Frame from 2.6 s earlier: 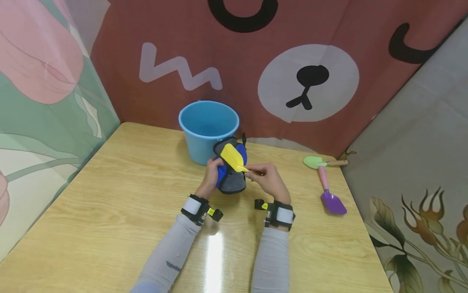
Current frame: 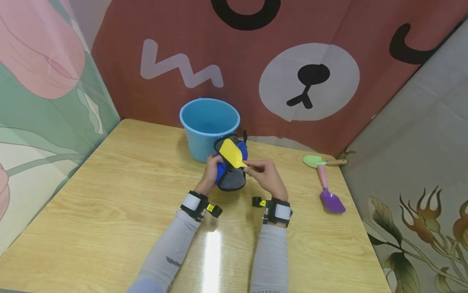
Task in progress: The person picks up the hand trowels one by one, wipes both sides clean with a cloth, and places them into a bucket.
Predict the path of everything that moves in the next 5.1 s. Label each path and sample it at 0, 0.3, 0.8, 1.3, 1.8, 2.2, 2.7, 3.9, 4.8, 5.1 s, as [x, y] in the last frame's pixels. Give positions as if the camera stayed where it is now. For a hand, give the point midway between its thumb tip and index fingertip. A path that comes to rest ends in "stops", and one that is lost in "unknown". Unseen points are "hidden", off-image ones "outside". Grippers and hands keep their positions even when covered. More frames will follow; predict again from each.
yellow hand trowel: [235, 156] [236, 158] [238, 161] [240, 163] [246, 166] [248, 162] [246, 156] [239, 160] [244, 166] [247, 166]
blue and gray cloth: [229, 169] [228, 169] [227, 166] [223, 160] [224, 160] [226, 161] [231, 165] [231, 170] [224, 159] [224, 159]
right hand: [245, 166] [246, 168] [249, 170] [252, 172] [257, 174] [258, 169] [256, 165] [249, 170] [255, 174] [258, 174]

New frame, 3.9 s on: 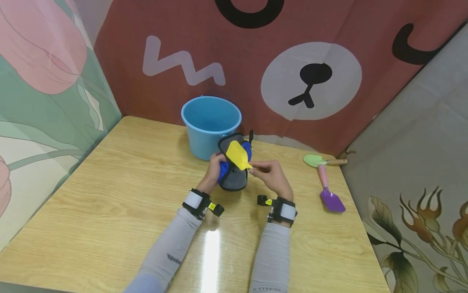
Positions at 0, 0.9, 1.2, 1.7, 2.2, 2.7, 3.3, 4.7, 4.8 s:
yellow hand trowel: [240, 158] [245, 164] [248, 165] [250, 156] [243, 154] [241, 155] [240, 158] [243, 163] [243, 163]
blue and gray cloth: [232, 168] [225, 157] [225, 157] [228, 159] [234, 169] [234, 170] [232, 169] [225, 155] [224, 155]
right hand: [250, 168] [257, 173] [259, 172] [261, 165] [254, 163] [251, 164] [251, 169] [254, 172] [254, 172]

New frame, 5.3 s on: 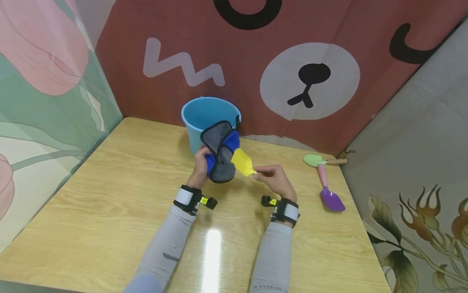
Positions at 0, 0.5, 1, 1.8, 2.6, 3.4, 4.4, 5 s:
yellow hand trowel: [245, 164] [253, 150] [241, 114] hidden [232, 126] stops
blue and gray cloth: [220, 151] [207, 144] [178, 163] [173, 181] [175, 182] [174, 184] [174, 186] [196, 169]
purple hand trowel with pink handle: [327, 190] [327, 190] [327, 190] [327, 190] [327, 190] [329, 193] [300, 193] [274, 171]
left hand: [214, 150] [197, 145] [178, 157] [172, 182] [174, 183] [171, 189] [171, 186] [194, 166]
right hand: [255, 173] [260, 160] [248, 127] [227, 123] [234, 112] [320, 175] [310, 194] [283, 181]

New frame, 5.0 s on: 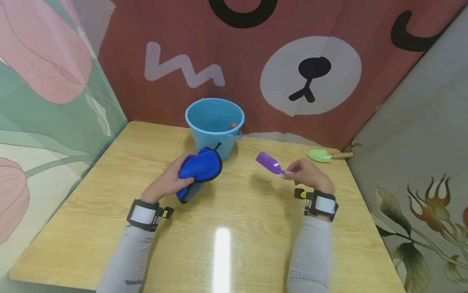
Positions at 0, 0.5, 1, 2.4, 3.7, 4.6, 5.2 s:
blue and gray cloth: [199, 168] [217, 158] [231, 152] [243, 158] [233, 161] [219, 156] [221, 153]
purple hand trowel with pink handle: [276, 168] [262, 168] [253, 170] [254, 168] [247, 168] [256, 162] [250, 165]
left hand: [197, 166] [216, 158] [232, 152] [247, 170] [233, 171] [221, 164] [227, 158]
right hand: [287, 177] [271, 175] [261, 175] [253, 173] [257, 173] [267, 170] [262, 171]

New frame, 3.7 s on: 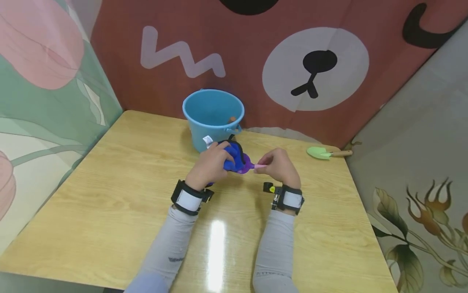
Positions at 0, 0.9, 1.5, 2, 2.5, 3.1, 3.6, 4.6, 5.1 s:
blue and gray cloth: [233, 156] [218, 151] [220, 148] [240, 155] [245, 162] [244, 162] [239, 159] [220, 154] [210, 150]
purple hand trowel with pink handle: [248, 165] [255, 159] [250, 161] [252, 163] [257, 164] [256, 164] [253, 163] [250, 158] [250, 159]
left hand: [232, 167] [219, 159] [227, 153] [250, 160] [254, 166] [251, 167] [244, 165] [223, 157] [212, 152]
right hand: [257, 169] [267, 167] [261, 168] [256, 166] [253, 165] [253, 165] [252, 165] [262, 164] [262, 164]

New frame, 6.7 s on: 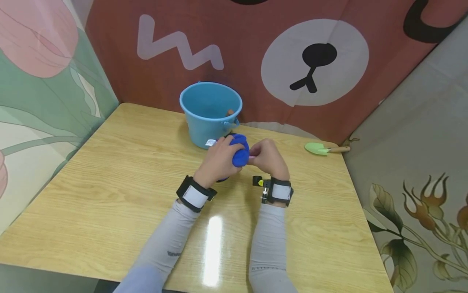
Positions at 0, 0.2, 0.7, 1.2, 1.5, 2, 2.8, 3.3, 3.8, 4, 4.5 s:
blue and gray cloth: [239, 151] [239, 152] [237, 153] [231, 152] [223, 150] [212, 144] [240, 150] [243, 150] [242, 150] [241, 150] [237, 150]
left hand: [245, 158] [244, 158] [241, 160] [233, 160] [226, 157] [214, 146] [246, 157] [248, 157] [245, 158] [244, 158] [241, 159]
right hand: [246, 160] [246, 159] [248, 160] [252, 160] [258, 161] [260, 161] [249, 159] [251, 157] [251, 157] [250, 157] [254, 158]

